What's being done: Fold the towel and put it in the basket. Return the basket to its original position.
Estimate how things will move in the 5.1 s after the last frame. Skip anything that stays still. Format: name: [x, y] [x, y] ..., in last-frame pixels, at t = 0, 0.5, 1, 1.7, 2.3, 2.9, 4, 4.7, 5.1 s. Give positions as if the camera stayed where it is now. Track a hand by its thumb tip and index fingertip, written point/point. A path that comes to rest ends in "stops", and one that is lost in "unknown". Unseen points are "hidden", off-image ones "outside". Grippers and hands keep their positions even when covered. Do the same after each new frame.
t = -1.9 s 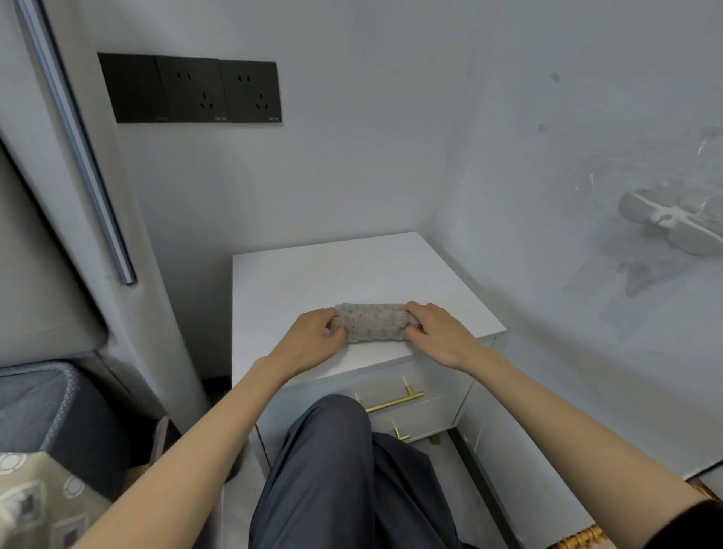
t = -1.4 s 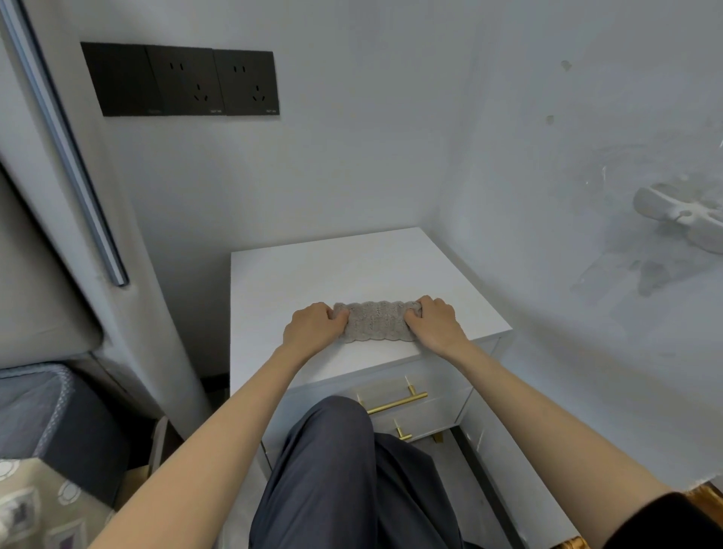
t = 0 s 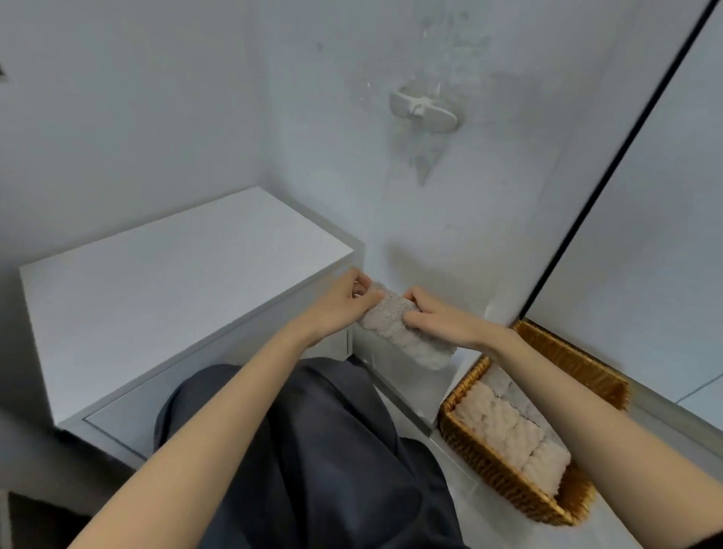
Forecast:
rolled grey towel: [404, 326] [548, 413] [580, 417] [569, 415] [573, 421] stops
left hand: [382, 289]/[375, 287] [491, 362]/[493, 360] [520, 379]/[522, 373] [519, 380]/[522, 378] [520, 379]/[525, 378] [455, 331]/[463, 326] [242, 167]/[246, 161] outside outside
right hand: [398, 318]/[400, 312] [544, 402]/[558, 407] [587, 416]/[590, 420] [561, 411]/[567, 381] [542, 398]/[540, 388] [479, 365]/[467, 358] [290, 191]/[280, 184] outside outside

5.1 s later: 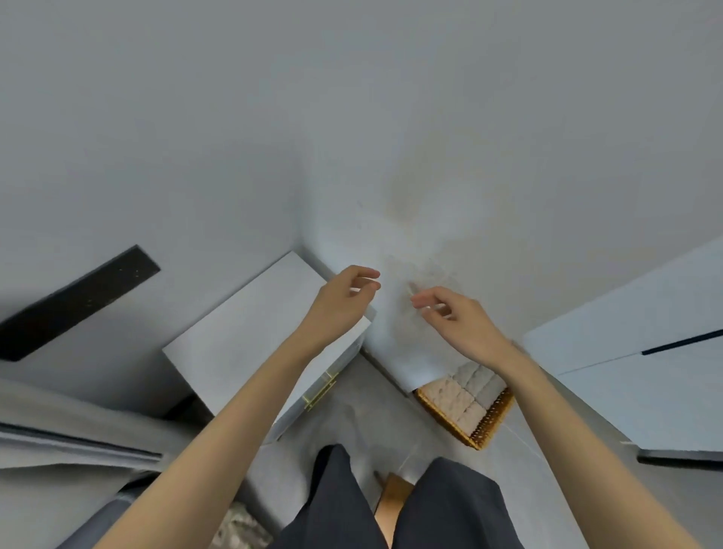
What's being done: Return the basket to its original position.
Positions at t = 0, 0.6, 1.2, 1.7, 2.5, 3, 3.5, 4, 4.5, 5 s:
rolled grey towel: [491, 391] [491, 391] [491, 391] [491, 391] [491, 391] [491, 391] [513, 387] [593, 376] [705, 422] outside
wicker basket: [469, 398] [469, 398] [469, 398] [469, 398] [469, 398] [469, 383] [488, 379] [559, 364] [669, 402] outside
left hand: [373, 280]/[382, 272] [580, 386]/[577, 377] [677, 376]/[666, 361] [564, 375]/[546, 368] [489, 399]/[466, 403] [447, 409]/[428, 410] [463, 420]/[445, 413] [532, 418]/[506, 410] [632, 469]/[597, 458] outside
right hand: [422, 306]/[409, 298] [650, 415]/[628, 402] outside [661, 354]/[642, 342] [534, 346]/[524, 332] [489, 347]/[487, 336] [514, 336]/[508, 326] [593, 307]/[581, 294] [709, 330]/[694, 315] outside

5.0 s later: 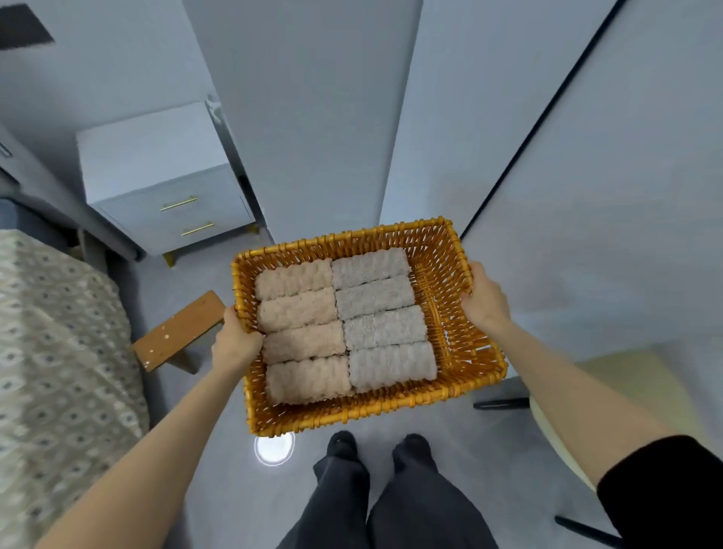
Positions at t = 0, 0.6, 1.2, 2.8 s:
rolled grey towel: [392, 364] outside outside [704, 424]
wicker basket: [364, 325] [497, 500] [670, 525] [664, 398]
left hand: [260, 334]/[241, 311] [377, 479]/[373, 458] [536, 516]/[520, 486] [623, 434]/[597, 422]
right hand: [465, 284]/[463, 263] [650, 487]/[644, 453] outside outside

